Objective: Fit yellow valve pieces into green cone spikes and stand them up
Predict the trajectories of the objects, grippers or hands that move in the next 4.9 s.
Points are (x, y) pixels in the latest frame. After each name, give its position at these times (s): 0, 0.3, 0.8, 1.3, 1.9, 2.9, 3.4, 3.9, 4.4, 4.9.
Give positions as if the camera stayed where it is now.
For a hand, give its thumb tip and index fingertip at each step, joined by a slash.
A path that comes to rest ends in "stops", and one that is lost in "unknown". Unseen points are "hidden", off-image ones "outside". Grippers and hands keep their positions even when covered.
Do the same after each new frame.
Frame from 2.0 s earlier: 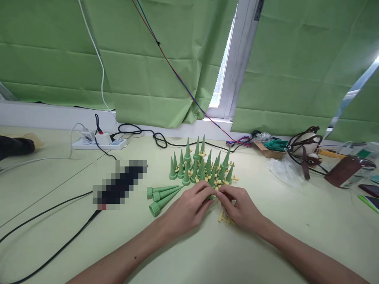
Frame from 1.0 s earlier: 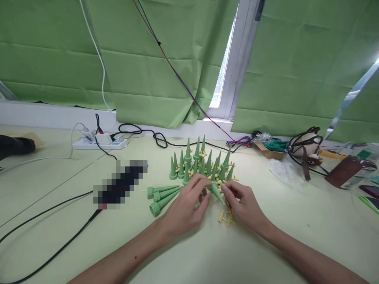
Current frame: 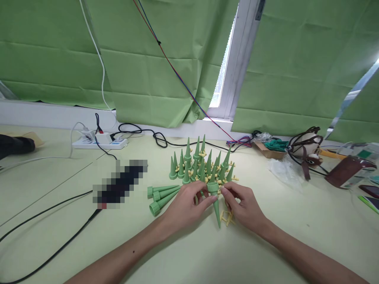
green cone spike: (215, 202) (214, 196) (217, 201) (215, 195) (215, 196) (213, 192) (214, 198) (213, 195) (213, 193) (219, 195)
left hand: (216, 195)/(206, 202) (215, 198)/(208, 200) (208, 200)/(216, 199) (207, 195)/(210, 193) (216, 192)/(206, 210) (215, 202)/(209, 205) (213, 202)/(220, 197) (210, 198)/(217, 193) (211, 197)/(217, 191) (212, 190)/(205, 210)

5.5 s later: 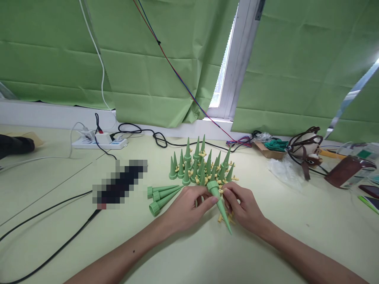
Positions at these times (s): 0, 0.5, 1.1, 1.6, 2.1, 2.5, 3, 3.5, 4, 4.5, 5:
green cone spike: (219, 202) (217, 201) (216, 197) (216, 197) (215, 198) (214, 196) (213, 193) (214, 193) (214, 196) (220, 191) (217, 203)
left hand: (217, 196)/(208, 208) (219, 201)/(206, 206) (211, 200)/(213, 203) (205, 199)/(211, 195) (212, 187)/(205, 210) (215, 193)/(203, 208) (216, 199)/(207, 207) (216, 204)/(210, 207) (214, 202)/(219, 196) (212, 192)/(204, 203) (216, 195)/(205, 209)
right hand: (225, 189)/(223, 201) (225, 190)/(228, 204) (223, 192)/(232, 207) (224, 192)/(232, 208) (224, 191)/(226, 204) (222, 191)/(222, 203) (222, 191)/(228, 205) (221, 192)/(233, 205) (222, 191)/(233, 205) (227, 186)/(228, 199) (223, 191)/(222, 201)

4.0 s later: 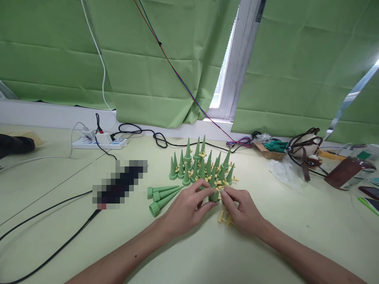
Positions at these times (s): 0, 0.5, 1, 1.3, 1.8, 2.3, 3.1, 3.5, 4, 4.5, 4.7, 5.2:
green cone spike: (214, 196) (221, 192) (217, 204) (217, 206) (217, 201) (219, 205) (217, 198) (214, 195) (214, 195) (216, 202) (216, 200) (218, 203)
left hand: (214, 202)/(219, 197) (212, 193)/(204, 204) (216, 196)/(205, 210) (218, 202)/(207, 207) (219, 206)/(203, 209) (211, 206)/(216, 207) (213, 190)/(206, 211) (216, 196)/(205, 209) (217, 206)/(205, 210) (210, 205)/(223, 201) (211, 203)/(221, 196) (218, 194)/(210, 209)
right hand: (222, 192)/(233, 206) (227, 187)/(228, 200) (223, 192)/(222, 201) (223, 192)/(226, 206) (224, 192)/(233, 208) (223, 194)/(235, 210) (225, 191)/(227, 204) (222, 192)/(223, 205) (221, 193)/(230, 208) (220, 193)/(231, 211) (221, 190)/(231, 209) (223, 189)/(229, 205)

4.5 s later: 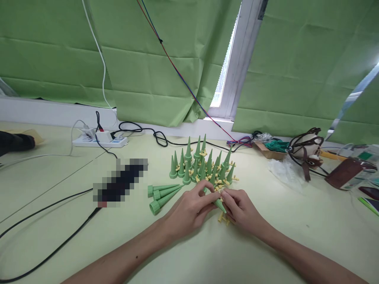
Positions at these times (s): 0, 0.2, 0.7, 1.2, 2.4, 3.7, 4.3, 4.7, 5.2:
green cone spike: (217, 201) (217, 199) (218, 202) (217, 203) (218, 200) (215, 195) (214, 193) (212, 195) (212, 197)
left hand: (210, 203)/(223, 200) (211, 201)/(222, 195) (219, 193)/(211, 208) (221, 204)/(206, 208) (210, 200)/(213, 196) (219, 200)/(206, 210) (216, 194)/(213, 198) (215, 189)/(209, 205) (215, 190)/(209, 207)
right hand: (220, 192)/(232, 210) (222, 189)/(232, 208) (224, 188)/(229, 204) (224, 191)/(231, 207) (224, 191)/(232, 208) (221, 195)/(232, 209) (219, 193)/(229, 208) (214, 201)/(227, 211) (215, 203)/(227, 213)

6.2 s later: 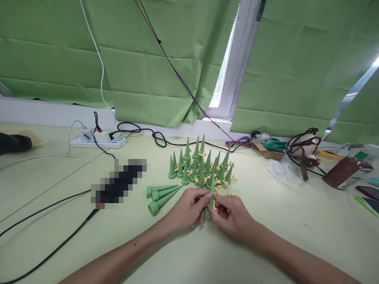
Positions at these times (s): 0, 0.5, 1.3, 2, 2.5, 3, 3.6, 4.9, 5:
green cone spike: (210, 202) (211, 202) (210, 203) (211, 203) (213, 201) (207, 213) (204, 218) (192, 215) (192, 215)
yellow valve piece: (214, 207) (213, 208) (212, 210) (212, 210) (214, 209) (210, 214) (209, 217) (199, 207) (199, 207)
left hand: (216, 194)/(212, 212) (214, 189)/(210, 206) (215, 192)/(212, 209) (216, 192)/(212, 209) (215, 188)/(211, 206) (212, 195)/(210, 195) (208, 200)/(206, 201) (193, 189)/(192, 196) (194, 188)/(193, 195)
right hand: (212, 209)/(223, 215) (207, 213)/(222, 217) (208, 215)/(222, 218) (208, 216)/(222, 218) (207, 216)/(223, 216) (222, 186)/(230, 198) (219, 189)/(230, 202) (217, 199)/(221, 205) (218, 201)/(221, 205)

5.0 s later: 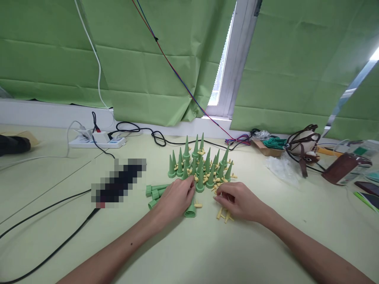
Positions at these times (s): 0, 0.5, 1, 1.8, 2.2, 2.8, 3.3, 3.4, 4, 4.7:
yellow valve piece: (220, 214) (220, 211) (216, 190) (216, 191) (214, 194) (212, 196) (212, 196) (212, 196) (214, 192) (215, 190)
left hand: (194, 186)/(192, 193) (205, 188)/(196, 199) (204, 188)/(198, 198) (207, 192)/(202, 198) (210, 199)/(204, 204) (211, 200)/(209, 202) (210, 196)/(205, 205) (210, 195)/(206, 203) (206, 192)/(208, 198) (203, 187)/(196, 198)
right hand: (217, 198)/(221, 202) (219, 219)/(218, 212) (217, 197)/(217, 195) (218, 189)/(217, 195) (217, 192)/(218, 198) (215, 195)/(215, 205) (215, 194)/(214, 200) (215, 194)/(213, 198) (216, 193)/(213, 193) (216, 190)/(215, 191)

